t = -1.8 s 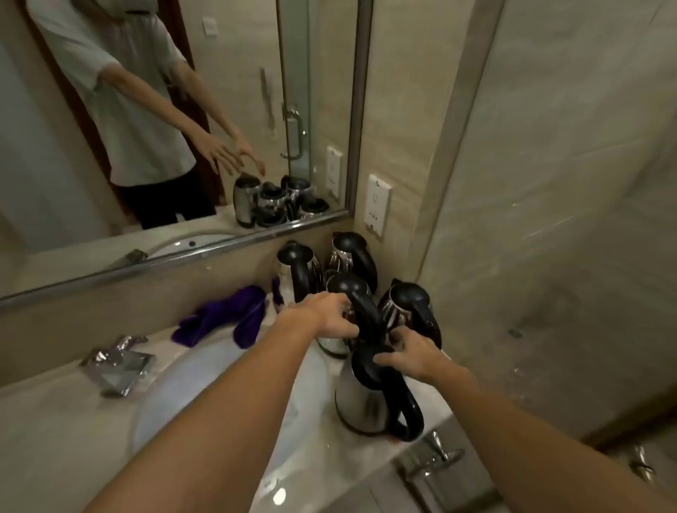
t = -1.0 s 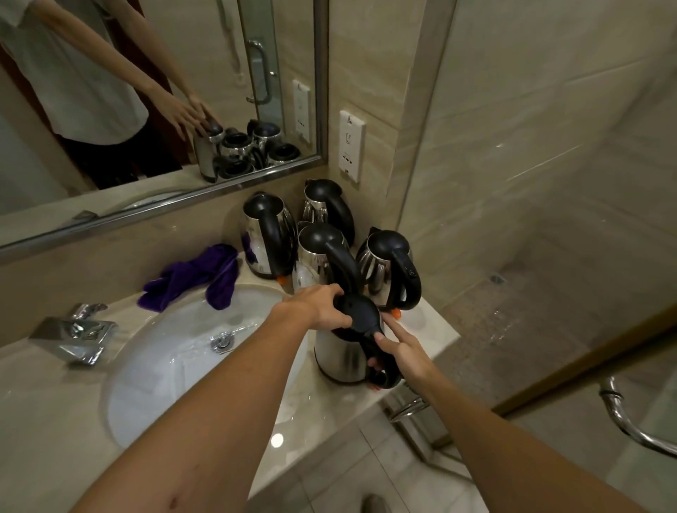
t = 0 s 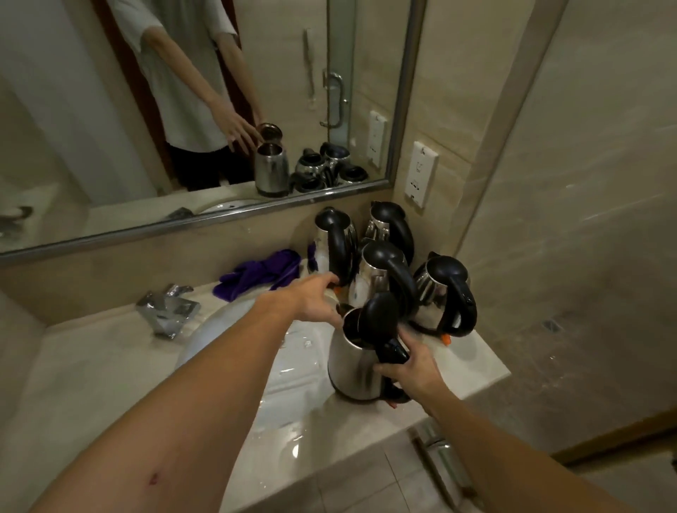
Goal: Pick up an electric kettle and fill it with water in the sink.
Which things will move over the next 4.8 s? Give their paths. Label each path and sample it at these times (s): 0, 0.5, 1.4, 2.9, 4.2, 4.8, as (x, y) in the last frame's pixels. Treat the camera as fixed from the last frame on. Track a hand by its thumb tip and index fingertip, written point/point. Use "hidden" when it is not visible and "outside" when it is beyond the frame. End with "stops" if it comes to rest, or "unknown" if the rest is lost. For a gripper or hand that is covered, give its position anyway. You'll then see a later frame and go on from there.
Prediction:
steel electric kettle with black lid and handle: (362, 358) (261, 353) (223, 346) stops
chrome faucet lever: (179, 290) (179, 290) (179, 290) (191, 288) stops
left hand: (346, 326)/(337, 279) (203, 338)/(203, 302) (171, 316)/(167, 310) (195, 285)/(179, 275) (196, 283)/(179, 275) (198, 280)/(184, 273)
right hand: (375, 370)/(391, 324) (277, 358)/(283, 314) (240, 346)/(235, 311) stops

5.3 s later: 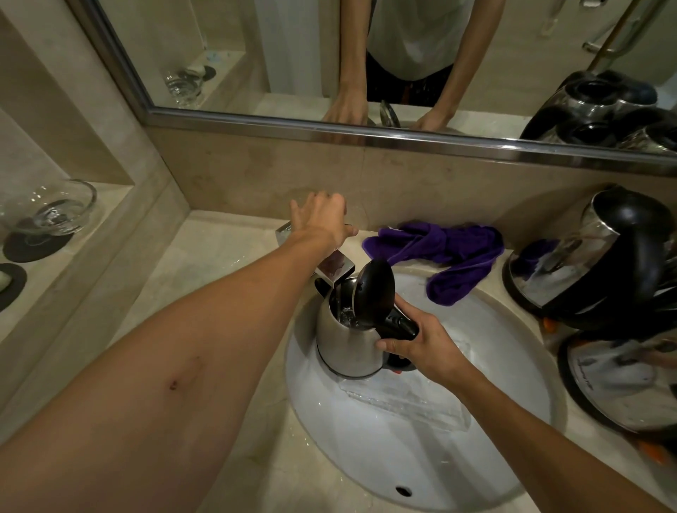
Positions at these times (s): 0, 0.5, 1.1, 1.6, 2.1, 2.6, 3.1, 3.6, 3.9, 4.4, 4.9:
left hand: (357, 225)/(340, 210) (356, 225)/(337, 208) (356, 226)/(335, 207) (356, 224)/(332, 208) (363, 219)/(335, 198) (290, 393)/(255, 353) (291, 391)/(256, 349) stops

